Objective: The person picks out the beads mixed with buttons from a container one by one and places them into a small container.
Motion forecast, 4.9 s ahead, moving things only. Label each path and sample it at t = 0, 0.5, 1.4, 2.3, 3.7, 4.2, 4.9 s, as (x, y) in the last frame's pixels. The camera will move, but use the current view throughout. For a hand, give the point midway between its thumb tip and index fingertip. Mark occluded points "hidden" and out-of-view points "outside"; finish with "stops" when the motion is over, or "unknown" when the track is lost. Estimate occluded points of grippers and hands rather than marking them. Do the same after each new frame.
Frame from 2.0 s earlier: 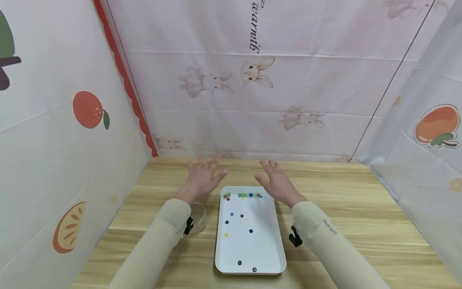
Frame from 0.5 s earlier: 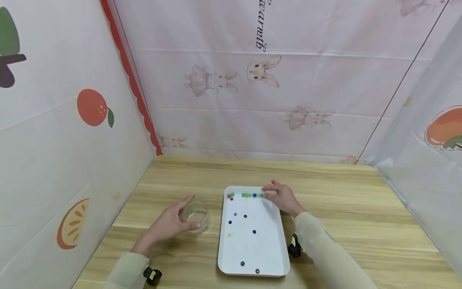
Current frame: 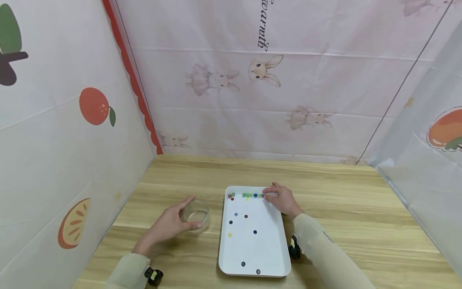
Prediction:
clear glass bead: (259, 195) (259, 195) (259, 195) (261, 194) (212, 197) (200, 206) hidden
right hand: (260, 194) (261, 195) (261, 197) (259, 195) (209, 196) (197, 205) (224, 191)

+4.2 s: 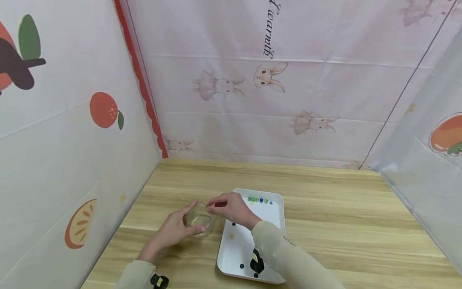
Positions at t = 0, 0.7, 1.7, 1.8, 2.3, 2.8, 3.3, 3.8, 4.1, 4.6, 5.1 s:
pale green glass bead: (266, 201) (266, 201) (266, 201) (266, 201) (266, 201) (266, 201) (267, 201) (266, 201) (264, 201) (261, 198) (250, 196)
right hand: (204, 207) (230, 194) (267, 198) (267, 200) (265, 201) (264, 202) (264, 202) (263, 202) (261, 202) (259, 201) (247, 196)

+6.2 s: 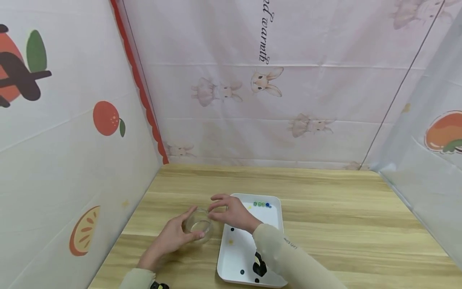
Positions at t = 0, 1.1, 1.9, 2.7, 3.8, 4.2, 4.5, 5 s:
blue glass bead: (268, 205) (268, 205) (268, 205) (268, 205) (266, 206) (262, 201) (255, 195) (239, 191)
right hand: (204, 214) (234, 191) (268, 197) (266, 203) (264, 205) (259, 201) (251, 195) (236, 193)

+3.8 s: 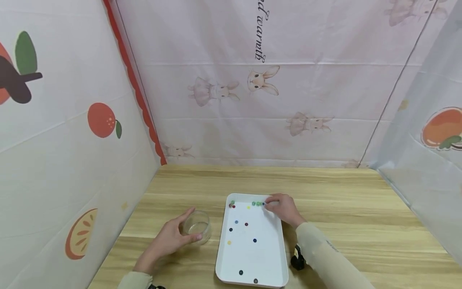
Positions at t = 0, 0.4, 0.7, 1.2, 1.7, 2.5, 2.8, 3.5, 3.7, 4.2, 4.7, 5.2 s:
blue glass bead: (264, 204) (259, 198) (252, 193) (236, 189) (212, 201) (196, 216) (194, 220) (182, 228) stops
right hand: (262, 204) (257, 200) (249, 194) (234, 191) (213, 202) (197, 217) (195, 220) (224, 192) (239, 186) (259, 195) (261, 199) (259, 202)

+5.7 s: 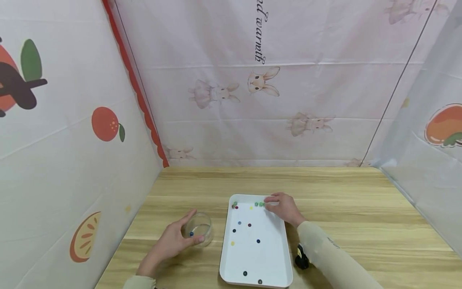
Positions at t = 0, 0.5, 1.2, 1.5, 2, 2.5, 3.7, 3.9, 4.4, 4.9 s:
green glass bead: (264, 205) (264, 205) (265, 204) (263, 204) (262, 197) (257, 191) (233, 197) (226, 199) (210, 208) (204, 214)
right hand: (262, 204) (262, 206) (262, 205) (260, 205) (260, 197) (254, 191) (230, 197) (223, 199) (207, 207) (202, 213)

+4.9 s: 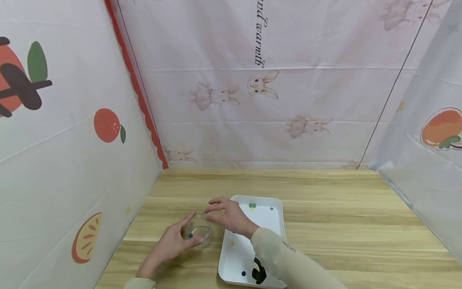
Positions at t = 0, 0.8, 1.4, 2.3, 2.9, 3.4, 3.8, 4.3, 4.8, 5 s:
green glass bead: (204, 215) (198, 224) hidden hidden hidden hidden hidden hidden hidden hidden
green glass bead: (254, 206) (254, 206) (254, 206) (254, 206) (254, 206) (256, 204) (255, 203) (249, 191) (237, 192) (229, 196)
right hand: (202, 214) (196, 222) (225, 188) (255, 201) (252, 204) (252, 206) (252, 205) (246, 193) (232, 194) (225, 198)

